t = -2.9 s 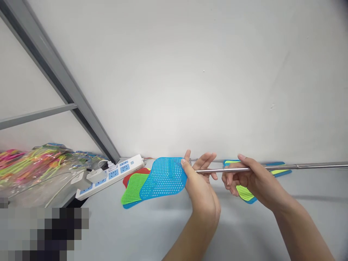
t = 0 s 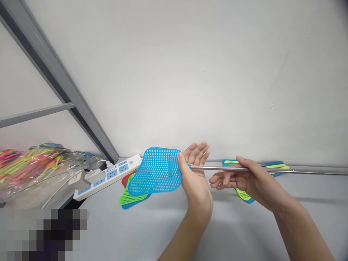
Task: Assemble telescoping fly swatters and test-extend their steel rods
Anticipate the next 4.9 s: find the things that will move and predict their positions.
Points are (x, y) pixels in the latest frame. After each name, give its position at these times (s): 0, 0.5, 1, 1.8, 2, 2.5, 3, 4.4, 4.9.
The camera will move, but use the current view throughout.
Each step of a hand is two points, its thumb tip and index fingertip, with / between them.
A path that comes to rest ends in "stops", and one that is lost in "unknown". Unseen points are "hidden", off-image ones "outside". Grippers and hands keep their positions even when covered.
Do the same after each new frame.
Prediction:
blue telescoping fly swatter: (179, 168) (181, 174) (184, 173) (199, 167) (199, 168) (197, 161) (183, 156) (187, 153) (187, 154)
left hand: (182, 154)/(195, 146) (184, 156)/(203, 145) (189, 156)/(209, 147) (211, 153)/(239, 152) (215, 154)/(235, 148) (209, 151)/(224, 148) (194, 146)/(208, 141) (200, 146)/(216, 145) (201, 147)/(218, 145)
right hand: (237, 157)/(229, 184) (237, 158)/(234, 187) (235, 158)/(230, 187) (229, 156)/(224, 190) (227, 156)/(218, 180) (226, 156)/(218, 162) (228, 156)/(219, 159) (234, 154)/(224, 159) (234, 154)/(220, 157)

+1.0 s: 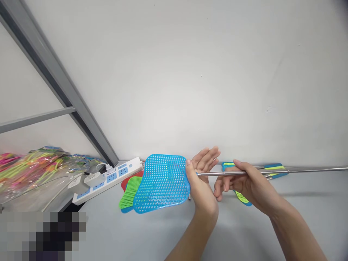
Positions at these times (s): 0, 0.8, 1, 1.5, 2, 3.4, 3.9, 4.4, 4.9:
blue telescoping fly swatter: (185, 177) (199, 171) (200, 171) (198, 164) (183, 159) (187, 157) stops
left hand: (190, 159)/(209, 150) (211, 157)/(239, 156) (215, 157)/(235, 152) (209, 154)/(224, 151) (195, 149)/(209, 145) (200, 150)/(216, 148) (201, 151)/(218, 149) (216, 157)/(223, 154) (211, 166)/(217, 169)
right hand: (235, 161)/(230, 190) (229, 160)/(224, 193) (227, 159)/(219, 184) (226, 159)/(218, 165) (227, 159)/(219, 163) (233, 158)/(224, 163) (233, 157)/(220, 161) stops

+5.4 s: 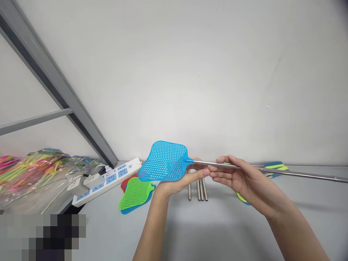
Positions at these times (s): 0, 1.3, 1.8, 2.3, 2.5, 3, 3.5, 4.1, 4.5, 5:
blue telescoping fly swatter: (186, 161) (170, 157) (180, 156) (173, 168) (174, 168) (177, 170) (198, 171) (179, 163) (171, 166) (178, 169)
left hand: (205, 173)/(209, 166) (154, 152)/(169, 148) (131, 154)/(141, 145) (157, 159)/(162, 155) (159, 161)/(162, 158) (161, 161)/(163, 156) (180, 162)/(181, 158) (160, 157)/(164, 154) (150, 160)/(155, 155) (158, 156)/(160, 156)
right hand: (232, 156)/(218, 160) (216, 162)/(203, 164) (262, 147)/(259, 156) (261, 146)/(268, 154) (270, 145)/(274, 157) (244, 150)/(244, 162) (237, 154)/(236, 167) (235, 146)/(239, 150) (252, 149)/(258, 154) (261, 156)/(267, 167)

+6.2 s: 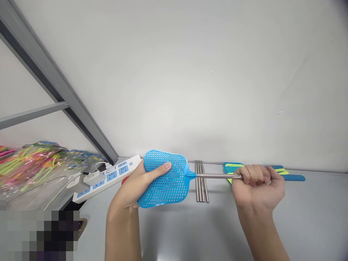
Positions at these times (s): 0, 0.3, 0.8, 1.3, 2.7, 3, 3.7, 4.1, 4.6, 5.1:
blue telescoping fly swatter: (190, 175) (199, 177) (212, 178) (220, 180) (207, 168) (214, 172) (230, 175) (231, 175) (242, 177) (243, 179)
left hand: (171, 163)/(173, 161) (184, 162)/(183, 161) (194, 163)/(191, 162) (201, 166)/(199, 163) (186, 160)/(189, 159) (194, 161)/(196, 160) (209, 163)/(208, 162) (210, 163)/(210, 162) (220, 168)/(223, 166) (218, 166)/(220, 165)
right hand: (269, 172)/(267, 183) (272, 171)/(268, 187) (267, 173)/(263, 188) (266, 174)/(262, 189) (272, 163)/(277, 165) (281, 171)/(279, 175) (306, 180)/(299, 177) (305, 178)/(301, 175) (311, 177)/(315, 171) (299, 175)/(305, 179)

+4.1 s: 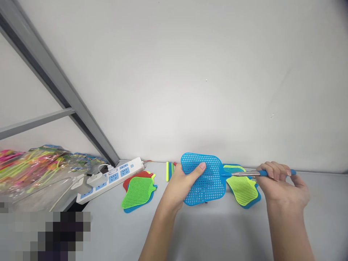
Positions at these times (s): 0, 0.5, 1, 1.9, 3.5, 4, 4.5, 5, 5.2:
blue telescoping fly swatter: (225, 175) (235, 176) (235, 178) (239, 160) hidden (253, 183) stops
green mesh swatter head: (139, 192) (139, 192) (139, 192) (139, 192) (142, 187) (141, 189) (143, 189) (150, 185) (153, 187)
left hand: (205, 163)/(206, 163) (214, 167)/(217, 166) (212, 166)/(215, 166) (163, 153)/(170, 149) (148, 187)/(139, 178) (154, 194)/(139, 180) (153, 192)/(140, 179) (158, 191)/(146, 176) (162, 193)/(151, 177)
right hand: (295, 177)/(291, 175) (301, 176)/(304, 171) (290, 174)/(295, 178) (273, 156)/(268, 151) unknown

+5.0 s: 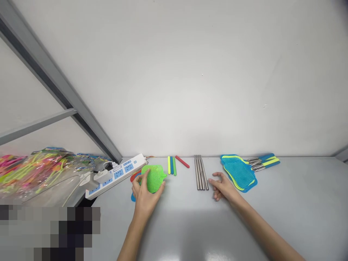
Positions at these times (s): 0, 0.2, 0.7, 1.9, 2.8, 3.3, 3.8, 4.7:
green mesh swatter head: (154, 178) (157, 179) (155, 178) (170, 183) (171, 183) (170, 182) (173, 185) (175, 196)
steel telescoping rod: (204, 173) (204, 173) (211, 172) (220, 181) (208, 185) (205, 189) (207, 193) (211, 198)
left hand: (162, 182)/(149, 170) (166, 184)/(154, 170) (166, 183)/(149, 170) (179, 190)/(153, 173) (180, 191)/(158, 174) (180, 192)/(159, 173) (181, 194)/(166, 174) (176, 192)/(178, 188)
right hand: (209, 179)/(213, 176) (205, 179)/(210, 174) (219, 185)/(221, 184) (236, 189)/(232, 192) (226, 188)/(222, 190) (223, 191)/(219, 193) (223, 194)/(222, 203) (228, 197)/(227, 208)

